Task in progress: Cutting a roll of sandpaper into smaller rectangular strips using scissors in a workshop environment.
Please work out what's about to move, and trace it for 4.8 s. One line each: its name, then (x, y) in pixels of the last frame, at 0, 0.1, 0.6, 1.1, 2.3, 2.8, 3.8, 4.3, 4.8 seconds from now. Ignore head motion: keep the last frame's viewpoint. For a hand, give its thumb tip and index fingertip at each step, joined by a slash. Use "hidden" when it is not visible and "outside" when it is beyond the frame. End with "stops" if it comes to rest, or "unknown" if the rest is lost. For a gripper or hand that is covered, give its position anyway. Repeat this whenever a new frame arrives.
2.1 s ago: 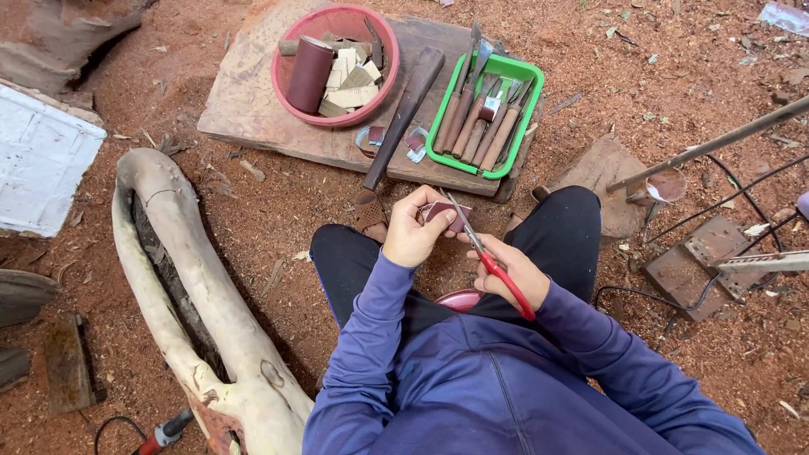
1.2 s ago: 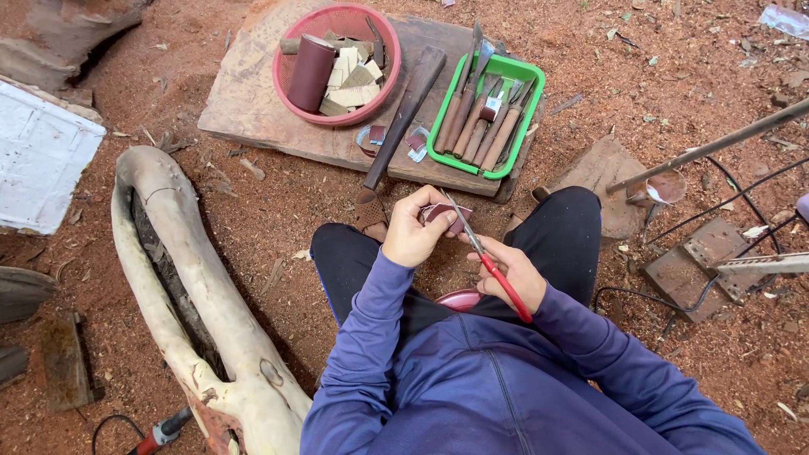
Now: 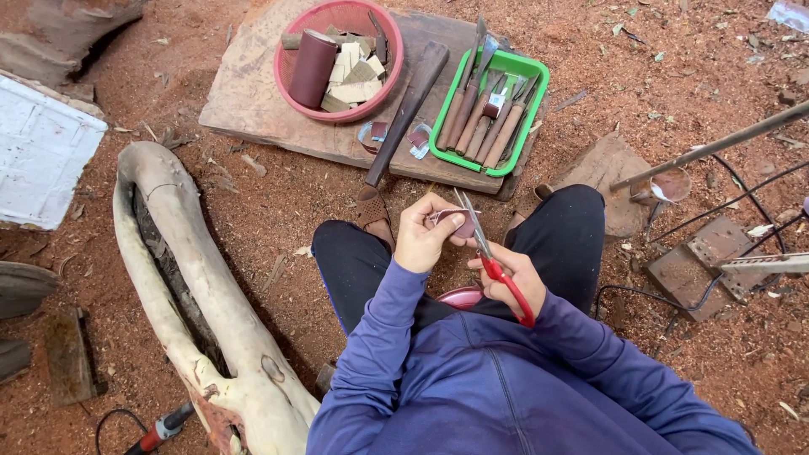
red-handled scissors: (490, 260) (491, 263) (495, 261) (498, 265) (514, 234) (486, 264) stops
maroon sandpaper strip: (456, 222) (459, 227) (464, 229) (476, 241) (457, 224) (452, 206) (464, 223) (464, 222) (424, 198)
left hand: (462, 214)/(459, 210) (465, 221)/(461, 218) (461, 227)/(457, 224) (469, 242)/(467, 245) (451, 228)/(445, 228) (446, 213)/(438, 214) (459, 228)/(454, 226) (459, 225)/(453, 224) (422, 201)/(416, 201)
right hand: (485, 289)/(467, 242) (487, 292)/(467, 252) (487, 289)/(470, 243) (490, 286)/(479, 235) (492, 245)/(493, 205) (467, 279)/(463, 230) (484, 293)/(467, 247) (487, 286)/(467, 245) (483, 292)/(466, 257)

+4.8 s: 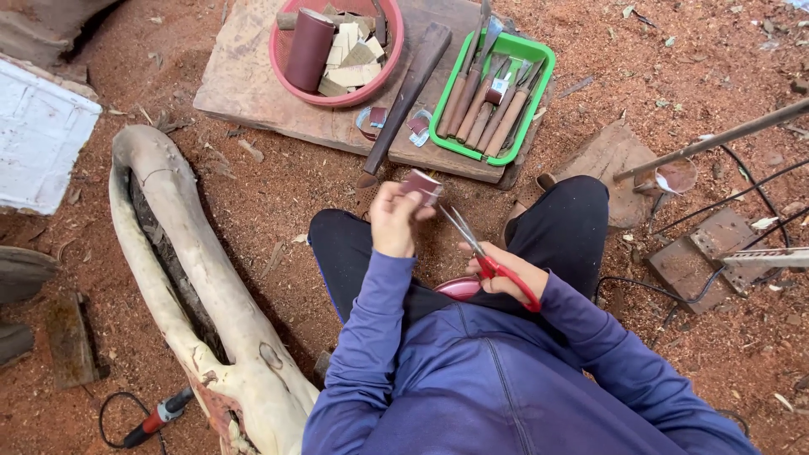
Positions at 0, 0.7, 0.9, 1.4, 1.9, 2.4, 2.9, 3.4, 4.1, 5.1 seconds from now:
red-handled scissors: (485, 262) (509, 207) (514, 207) (525, 198) (525, 198) (525, 198) (503, 194) (564, 166) (543, 168) (557, 163)
maroon sandpaper strip: (422, 188) (469, 225) (476, 232) (482, 226) (487, 221) (488, 221) (445, 203) (450, 123) hidden (473, 104)
maroon sandpaper strip: (497, 91) (497, 91) (497, 91) (497, 91) (497, 91) (497, 91) (497, 91) (497, 91) (525, 76) (498, 152)
left hand: (419, 191)/(413, 191) (480, 231)/(462, 212) (482, 239)/(468, 217) (485, 247)/(475, 221) (489, 237)/(476, 223) (484, 235)/(479, 214) (453, 211)/(434, 198) (457, 130)/(455, 120) (496, 97)/(496, 91) (457, 156)/(457, 148)
right hand: (480, 285)/(464, 248) (483, 235)/(492, 195) (490, 231)/(495, 193) (496, 223)/(506, 187) (498, 215)/(508, 184) (500, 217)/(512, 181) (479, 210)/(496, 171) (538, 176)/(550, 150) (521, 173)/(534, 149) (542, 169)/(559, 136)

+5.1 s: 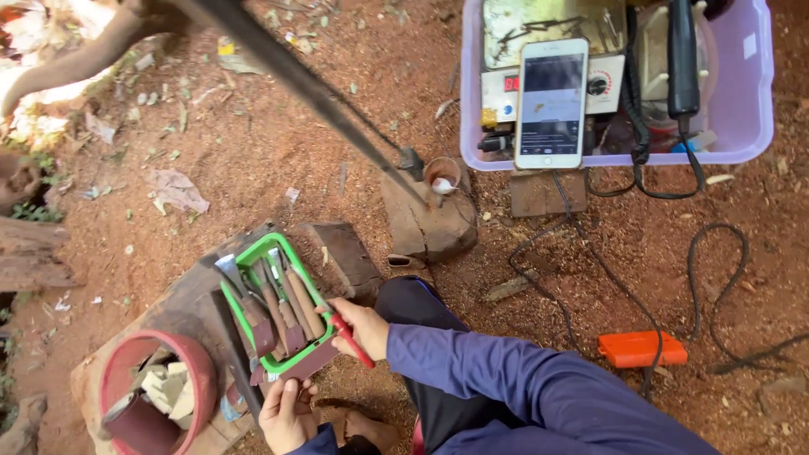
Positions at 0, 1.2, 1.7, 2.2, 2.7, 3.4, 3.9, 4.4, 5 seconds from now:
red-handled scissors: (340, 325) (350, 407) (342, 406) (333, 411) (324, 415) (348, 440) (349, 449) (353, 445) (360, 439)
maroon sandpaper strip: (301, 365) outside outside outside outside outside outside outside outside
left hand: (293, 384)/(287, 377) outside outside outside (322, 442)/(316, 433) outside outside/(281, 452) (292, 450)/(288, 445) (295, 450)/(289, 444)
right hand: (336, 344)/(317, 312) (356, 434)/(314, 403) (343, 435)/(308, 399) (337, 441)/(304, 402) (327, 438)/(292, 406) outside/(319, 438) outside/(317, 451) outside/(324, 446) outside/(335, 442)

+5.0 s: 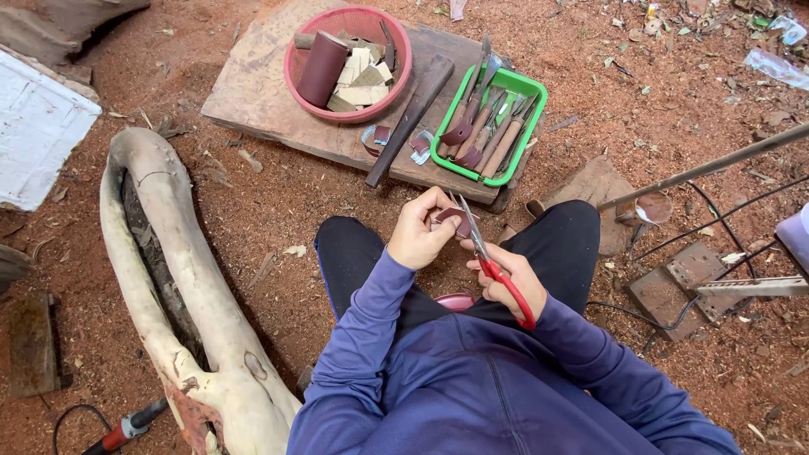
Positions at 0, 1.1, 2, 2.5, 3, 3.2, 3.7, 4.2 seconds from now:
red-handled scissors: (487, 263) (495, 264) (537, 268) (559, 238) (501, 268) stops
maroon sandpaper strip: (455, 221) (470, 235) (527, 246) (518, 242) (481, 204) (483, 211) (488, 217) (486, 219)
left hand: (456, 215)/(457, 207) (467, 240)/(462, 243) (516, 248)/(516, 247) (510, 251)/(507, 242) (474, 212)/(471, 208) (476, 218)/(472, 213) (484, 223)/(479, 221) (482, 226)/(475, 223)
right hand: (486, 288)/(466, 244) (488, 291)/(475, 247) (514, 286)/(516, 251) (524, 250)/(548, 208) (481, 282)/(483, 237) (475, 276)/(479, 230) (490, 286)/(476, 245) (497, 284)/(479, 250)

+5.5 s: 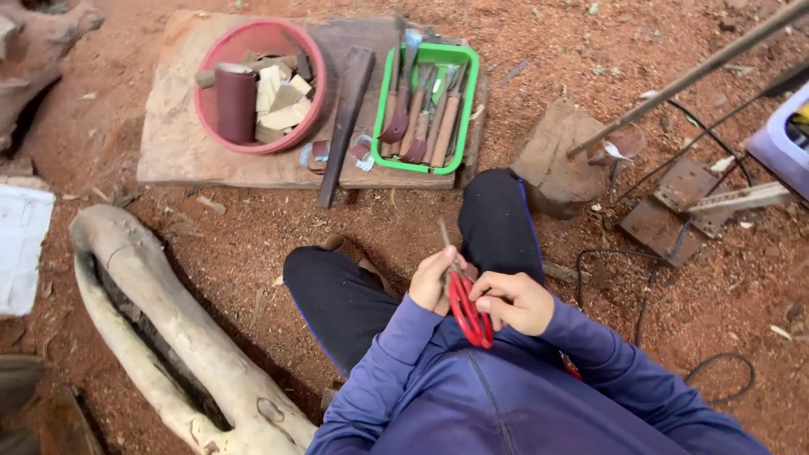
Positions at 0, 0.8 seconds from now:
red-handled scissors: (463, 293) (654, 171)
maroon sandpaper strip: (465, 269) (482, 291)
left hand: (458, 245)/(472, 263) (480, 265)/(495, 283)
right hand: (477, 302)/(472, 305) (639, 170)/(665, 159)

